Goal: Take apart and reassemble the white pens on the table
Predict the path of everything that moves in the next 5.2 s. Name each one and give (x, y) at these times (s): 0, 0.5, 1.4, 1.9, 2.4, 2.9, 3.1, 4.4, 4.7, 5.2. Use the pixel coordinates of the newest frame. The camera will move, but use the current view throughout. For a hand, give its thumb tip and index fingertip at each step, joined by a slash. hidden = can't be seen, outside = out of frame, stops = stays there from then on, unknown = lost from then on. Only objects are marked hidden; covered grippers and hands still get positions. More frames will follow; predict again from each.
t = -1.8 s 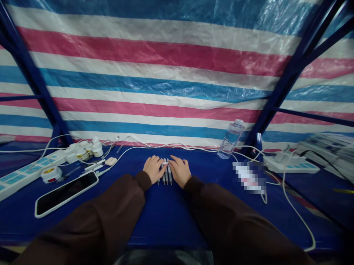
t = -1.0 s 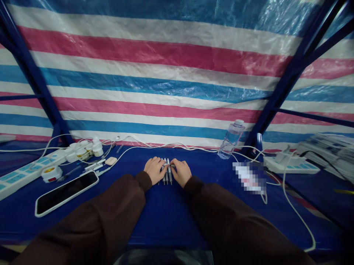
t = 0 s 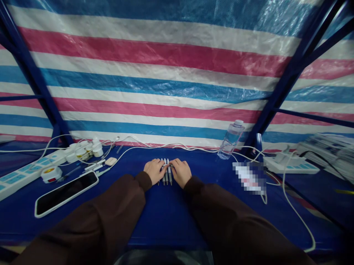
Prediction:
white pen with grey grip: (166, 164) (167, 164) (164, 160) (155, 156) (155, 158) (156, 155) (157, 157) (165, 162) stops
left hand: (167, 165)/(164, 167) (167, 165)/(163, 167) (162, 162)/(164, 160) (158, 152)/(159, 151) (157, 152)/(160, 153) (159, 155)/(159, 153) (160, 157)/(161, 154) (162, 163)/(165, 160) stops
right hand: (173, 166)/(169, 165) (172, 167)/(168, 166) (178, 163)/(172, 160) (178, 160)/(174, 158) (178, 160)/(175, 158) (178, 160)/(175, 157) (176, 161)/(174, 157) (171, 165)/(168, 162) (170, 164)/(168, 162) (173, 163)/(173, 160)

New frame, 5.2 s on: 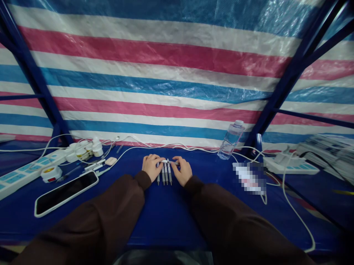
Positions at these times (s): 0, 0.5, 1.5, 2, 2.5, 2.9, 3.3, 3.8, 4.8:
white pen with grey grip: (166, 161) (166, 160) (167, 161) (167, 161) (167, 162) (167, 162) (179, 156) (178, 159) (179, 159)
left hand: (162, 162)/(165, 160) (162, 161)/(165, 158) (162, 161)/(164, 159) (162, 161)/(165, 159) (162, 162)/(165, 159) (165, 163)/(167, 157) (161, 158)/(154, 145) (162, 165)/(161, 156) (163, 165)/(163, 159)
right hand: (173, 163)/(173, 160) (178, 158)/(178, 164) (180, 159)/(178, 165) unknown

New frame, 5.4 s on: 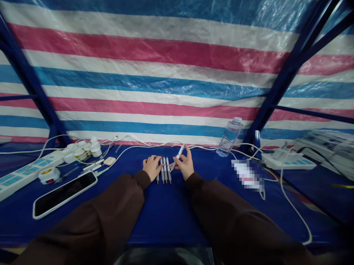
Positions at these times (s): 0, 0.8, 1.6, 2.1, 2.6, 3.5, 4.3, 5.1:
white pen with grey grip: (178, 157) (185, 159) (183, 162) (177, 166) (176, 172) (176, 172) (176, 172) (176, 175)
white pen with grey grip: (169, 170) (169, 170) (169, 172) (165, 172) (164, 173) (164, 172) (166, 175) (162, 154)
white pen with grey grip: (165, 170) (165, 170) (166, 176) (162, 178) (162, 178) (161, 180) (162, 181) (163, 176)
white pen with grey grip: (163, 171) (163, 171) (163, 179) (160, 181) (160, 182) (158, 182) (159, 182) (158, 179)
left hand: (162, 164)/(163, 159) (163, 164)/(163, 159) (168, 168)/(172, 164) (168, 170)/(168, 168) (167, 170)/(167, 168) (162, 169)/(167, 168) (161, 170)/(167, 171) (160, 155)/(161, 153)
right hand: (174, 158)/(186, 145) (191, 148)/(189, 154) (186, 148)/(184, 156) (175, 157)/(176, 154) (172, 163)/(173, 160) (173, 162)/(173, 160) (173, 162)/(173, 159) (176, 158)/(174, 156)

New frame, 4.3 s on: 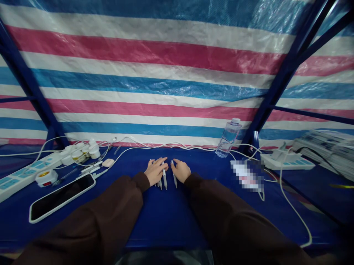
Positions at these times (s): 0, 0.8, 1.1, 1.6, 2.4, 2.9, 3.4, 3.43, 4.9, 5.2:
white pen with grey grip: (164, 177) (160, 156) (163, 154) (165, 159) (164, 162) (164, 162) (164, 162) (164, 162) (162, 159) (153, 153)
left hand: (159, 171)/(166, 172) (159, 157)/(159, 154) (159, 157)/(161, 153) (163, 161)/(164, 159) (164, 163)/(164, 161) (164, 163)/(164, 162) (164, 163)/(164, 162) (164, 163)/(164, 162) (156, 160)/(161, 157) (154, 155)/(155, 150)
right hand: (172, 163)/(172, 160) (175, 159)/(173, 157) (179, 157)/(178, 150) (175, 161)/(170, 155) (172, 163)/(167, 158) (171, 163)/(168, 160) (171, 164)/(167, 160) (171, 164)/(167, 161) (178, 163)/(169, 158) (179, 160)/(175, 151)

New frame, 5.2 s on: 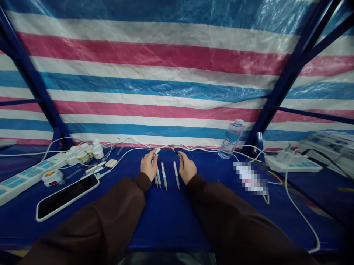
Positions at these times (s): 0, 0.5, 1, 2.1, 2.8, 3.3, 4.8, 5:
white pen with grey grip: (156, 154) (154, 155) (156, 156) (163, 158) (165, 160) (164, 161) (154, 154) (158, 155)
left hand: (157, 156)/(158, 151) (159, 155)/(159, 157) (159, 155)/(160, 158) (162, 160)/(163, 158) (160, 160)/(162, 158) (159, 161)/(161, 161) (157, 155)/(157, 154) (161, 156)/(159, 155)
right hand: (182, 161)/(178, 152) (181, 159)/(185, 149) (180, 159)/(185, 149) (183, 161)/(180, 157) (175, 163)/(171, 160) (172, 164)/(170, 162) (182, 159)/(181, 154) (181, 158)/(181, 154)

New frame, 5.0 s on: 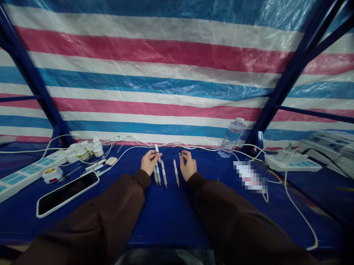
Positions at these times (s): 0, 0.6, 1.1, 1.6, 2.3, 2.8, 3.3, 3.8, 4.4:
white pen with grey grip: (158, 153) (165, 160) (160, 156) (161, 157) (166, 159) stops
left hand: (161, 154)/(159, 153) (167, 162)/(167, 160) (162, 158)/(162, 155) (158, 157)/(160, 155) (160, 160)/(163, 158) stops
right hand: (181, 157)/(181, 153) (180, 158)/(180, 155) (180, 158)/(179, 156) (181, 159)/(178, 157) (173, 162)/(169, 160) (172, 162)/(169, 161) (177, 158)/(176, 159) (178, 158)/(178, 163) (179, 157)/(180, 164)

